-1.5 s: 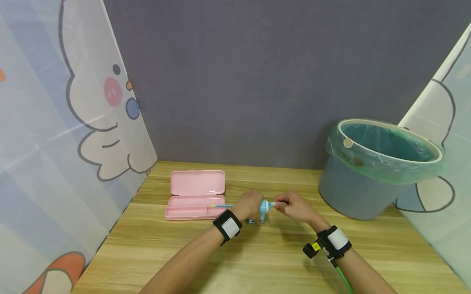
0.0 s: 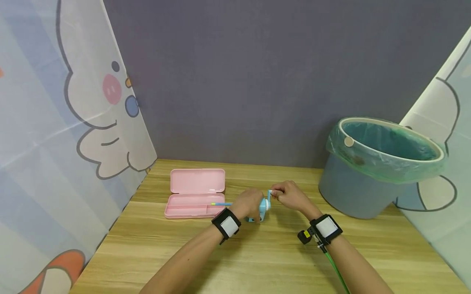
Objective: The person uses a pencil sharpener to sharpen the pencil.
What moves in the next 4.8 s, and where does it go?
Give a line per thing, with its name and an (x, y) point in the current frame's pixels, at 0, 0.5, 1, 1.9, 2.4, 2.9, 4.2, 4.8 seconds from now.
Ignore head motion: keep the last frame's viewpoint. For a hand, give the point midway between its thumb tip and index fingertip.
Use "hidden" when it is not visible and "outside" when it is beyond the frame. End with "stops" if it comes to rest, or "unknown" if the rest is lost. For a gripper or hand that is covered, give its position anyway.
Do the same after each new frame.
right hand: (273, 198) (272, 197) (271, 204) (272, 218) (272, 219) (273, 226) (276, 226) (277, 220)

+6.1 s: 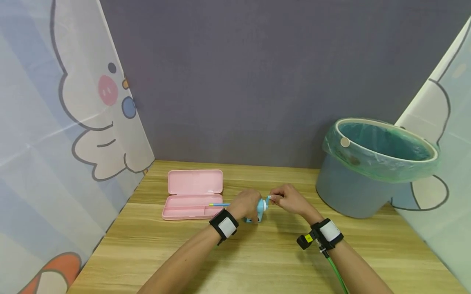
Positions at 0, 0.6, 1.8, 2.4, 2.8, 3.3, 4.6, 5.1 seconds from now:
right hand: (272, 204) (270, 198) (267, 203) (269, 217) (269, 220) (271, 224) (274, 229) (275, 228)

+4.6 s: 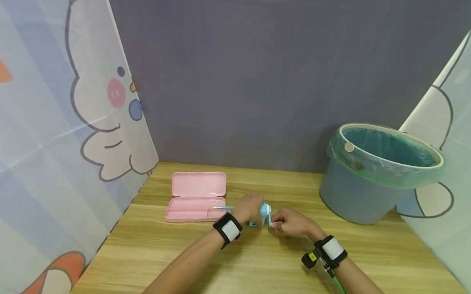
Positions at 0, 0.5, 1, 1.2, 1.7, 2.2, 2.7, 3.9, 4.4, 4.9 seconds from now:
right hand: (277, 233) (278, 232) (280, 225) (280, 223) (279, 218) (278, 211) (277, 207) (273, 202) (272, 203) (269, 208)

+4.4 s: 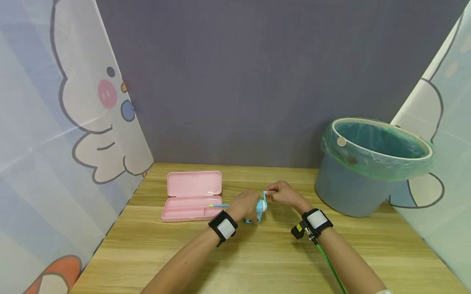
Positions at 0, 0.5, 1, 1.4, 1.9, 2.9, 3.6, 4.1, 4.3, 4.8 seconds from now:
right hand: (267, 200) (265, 204) (268, 214) (268, 219) (269, 223) (270, 229) (273, 228) (273, 228) (274, 226) (273, 220)

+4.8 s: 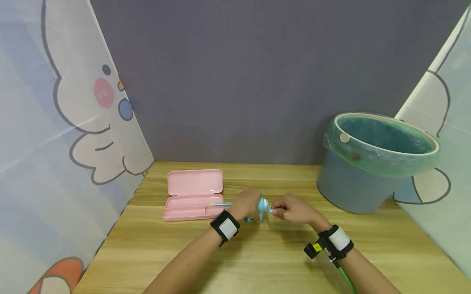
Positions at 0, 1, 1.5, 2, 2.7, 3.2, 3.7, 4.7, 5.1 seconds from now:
right hand: (276, 218) (275, 207) (274, 202) (271, 199) (270, 199) (271, 213) (270, 218) (273, 229) (274, 229)

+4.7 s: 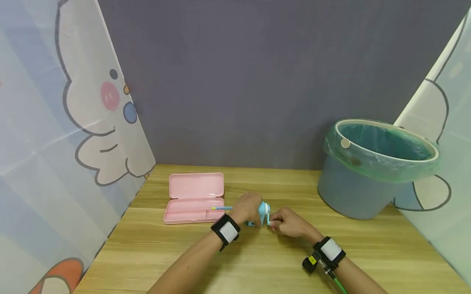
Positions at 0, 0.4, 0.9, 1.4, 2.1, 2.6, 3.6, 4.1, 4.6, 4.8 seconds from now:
right hand: (274, 232) (275, 233) (277, 228) (277, 220) (273, 205) (272, 202) (271, 224) (272, 230) (276, 232) (276, 232)

